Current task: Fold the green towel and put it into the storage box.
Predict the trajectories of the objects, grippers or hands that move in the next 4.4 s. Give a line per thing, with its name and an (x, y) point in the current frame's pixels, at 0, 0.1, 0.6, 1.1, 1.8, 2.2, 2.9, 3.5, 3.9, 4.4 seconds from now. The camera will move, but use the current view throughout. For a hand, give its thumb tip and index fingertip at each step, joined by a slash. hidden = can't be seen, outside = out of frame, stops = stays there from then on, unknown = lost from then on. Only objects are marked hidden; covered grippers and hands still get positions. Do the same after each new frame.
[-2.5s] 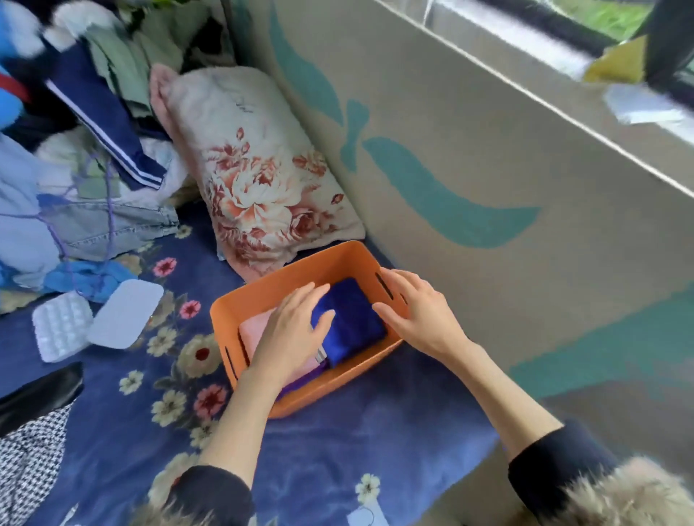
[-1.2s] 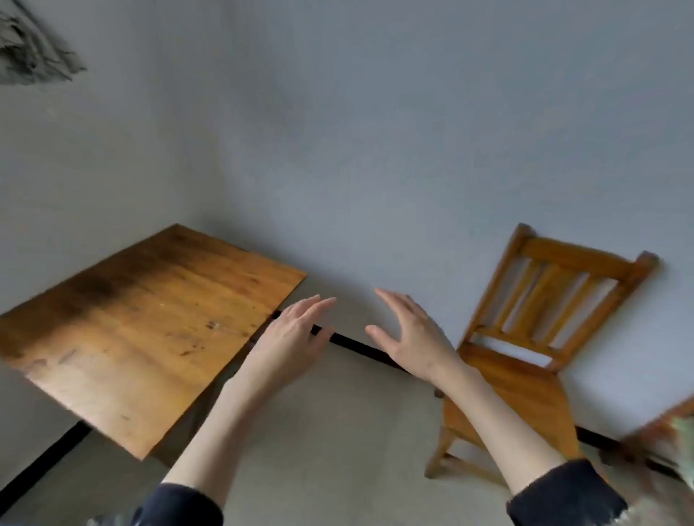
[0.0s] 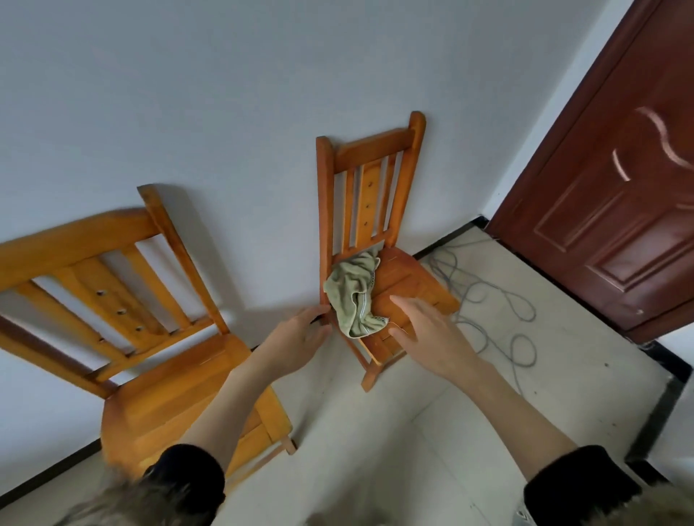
green striped towel: (352, 293) (352, 293) (352, 293) (351, 292) (358, 269) (365, 235) (354, 225) (310, 312) outside hidden
left hand: (328, 323)/(331, 303) (340, 317)/(341, 300) (365, 312)/(360, 307) (355, 304)/(350, 304) (356, 246)/(356, 249) (363, 180)/(365, 183) (353, 146)/(351, 153) (193, 267)/(177, 285) unknown
right hand: (388, 324)/(389, 290) (393, 311)/(393, 281) (395, 296)/(390, 282) (366, 300)/(359, 286) (371, 238)/(372, 240) (390, 186)/(387, 186) (406, 148)/(421, 164) (348, 186)/(349, 195) outside unknown

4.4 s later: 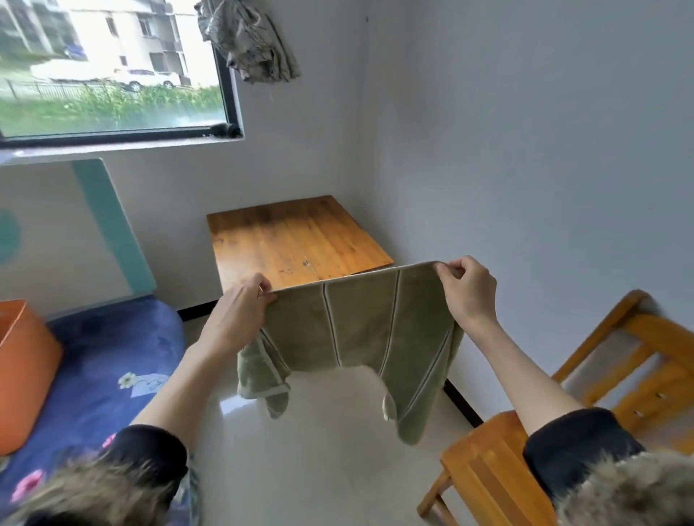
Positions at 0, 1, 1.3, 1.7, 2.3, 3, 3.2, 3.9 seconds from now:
green striped towel: (358, 328) (303, 243) (292, 242) (289, 246) (292, 248) (290, 244) (282, 235) (280, 247)
left hand: (266, 293)/(267, 294) (248, 231)/(249, 232) (250, 228)/(250, 228) (252, 225)/(252, 228) (262, 256)/(258, 252) (248, 263)/(249, 259) (236, 248)/(240, 246) (209, 245)/(212, 248)
right hand: (437, 260)/(442, 271) (343, 201)/(350, 204) (326, 204)/(333, 206) (319, 209)/(324, 212) (294, 237)/(295, 235) (270, 254)/(273, 246) (269, 253)/(273, 246) (249, 248)/(253, 242)

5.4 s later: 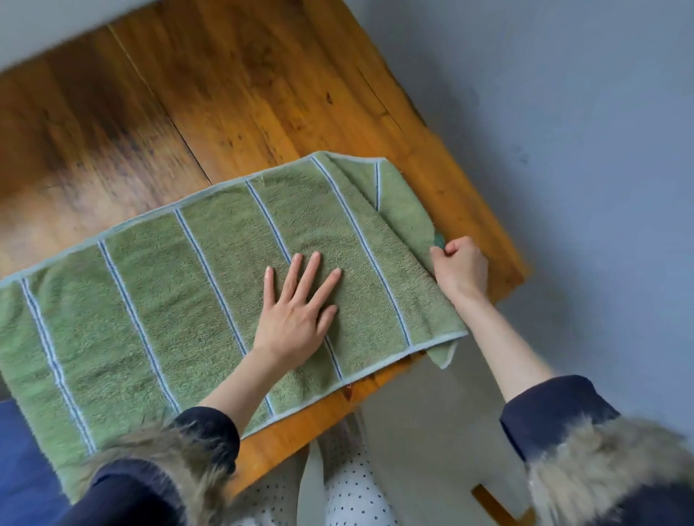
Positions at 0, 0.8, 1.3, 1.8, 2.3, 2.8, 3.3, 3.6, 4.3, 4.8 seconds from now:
green striped towel: (222, 304) (280, 262) (321, 296) (340, 282) (360, 253) (255, 353) (186, 394) (228, 345) (238, 332) (231, 338)
left hand: (335, 303)/(335, 264) (392, 208)/(426, 171) (412, 180)/(418, 172) (425, 142)/(430, 139) (389, 17)/(417, 4) (186, 124)/(206, 124) (17, 350)/(32, 353) (57, 369)/(68, 371) (68, 369)/(90, 361) (79, 391)/(87, 389)
right hand: (437, 243)/(443, 250) (456, 228)/(446, 217) (491, 228)/(492, 237) (532, 212)/(536, 226) (628, 79)/(637, 103) (489, 272)/(485, 273) (236, 498)/(241, 492) (231, 496)/(216, 491) (252, 524)/(241, 481) (288, 502)/(281, 489)

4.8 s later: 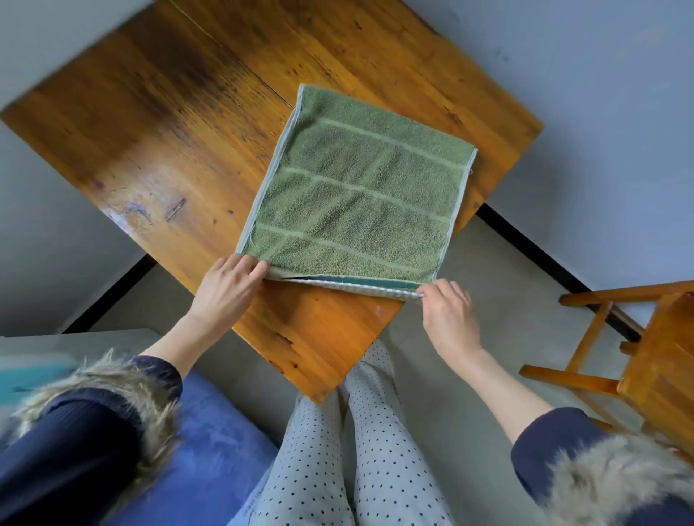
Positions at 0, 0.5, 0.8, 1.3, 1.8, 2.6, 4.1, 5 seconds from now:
green striped towel: (360, 195) (362, 192) (364, 189) (395, 130) (386, 96) outside (330, 218) (316, 211)
left hand: (243, 279)/(254, 270) (263, 284)/(265, 273) (256, 269)/(257, 263) (211, 88)/(213, 87) outside outside (212, 217)/(218, 220) (241, 205)/(226, 180)
right hand: (432, 307)/(424, 299) (448, 271)/(441, 267) (452, 260)/(447, 258) (572, 81)/(580, 64) outside outside (422, 146)/(418, 146) (363, 150)/(359, 134)

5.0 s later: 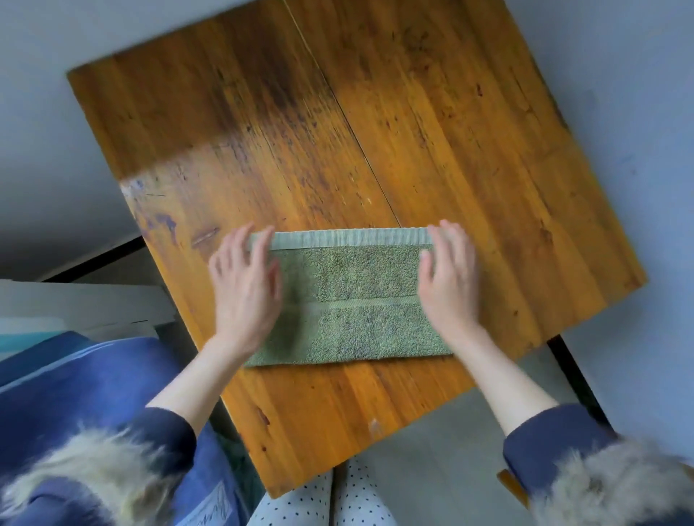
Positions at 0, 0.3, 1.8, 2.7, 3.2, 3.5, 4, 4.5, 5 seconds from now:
green striped towel: (349, 296) (351, 293) (301, 294) (279, 300) (322, 297) (335, 293) (341, 292) (342, 299) (342, 299)
left hand: (271, 263)/(265, 230) (337, 324)/(335, 288) (191, 325)/(167, 311) (168, 318)/(164, 312) (345, 306)/(340, 285) (372, 371)/(357, 316) (351, 356)/(362, 317) (339, 348)/(342, 304) (334, 275)/(325, 234)
right hand: (427, 251)/(431, 228) (361, 323)/(362, 289) (277, 325)/(282, 283) (277, 342)/(277, 302) (404, 308)/(392, 297) (386, 279)/(378, 278) (390, 275)/(390, 274) (387, 302)/(385, 275) (363, 274)/(371, 236)

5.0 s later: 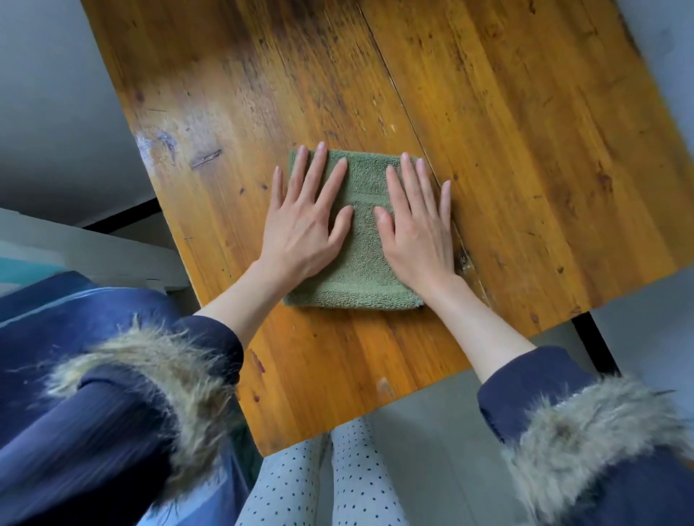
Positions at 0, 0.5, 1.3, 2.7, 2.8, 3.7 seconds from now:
green striped towel: (358, 230) (358, 230) (353, 242) outside outside outside
left hand: (347, 207)/(339, 161) (343, 260)/(342, 221) (312, 228)/(301, 211) outside outside outside
right hand: (381, 207)/(392, 165) (371, 255)/(379, 217) (399, 231)/(408, 241) outside outside outside

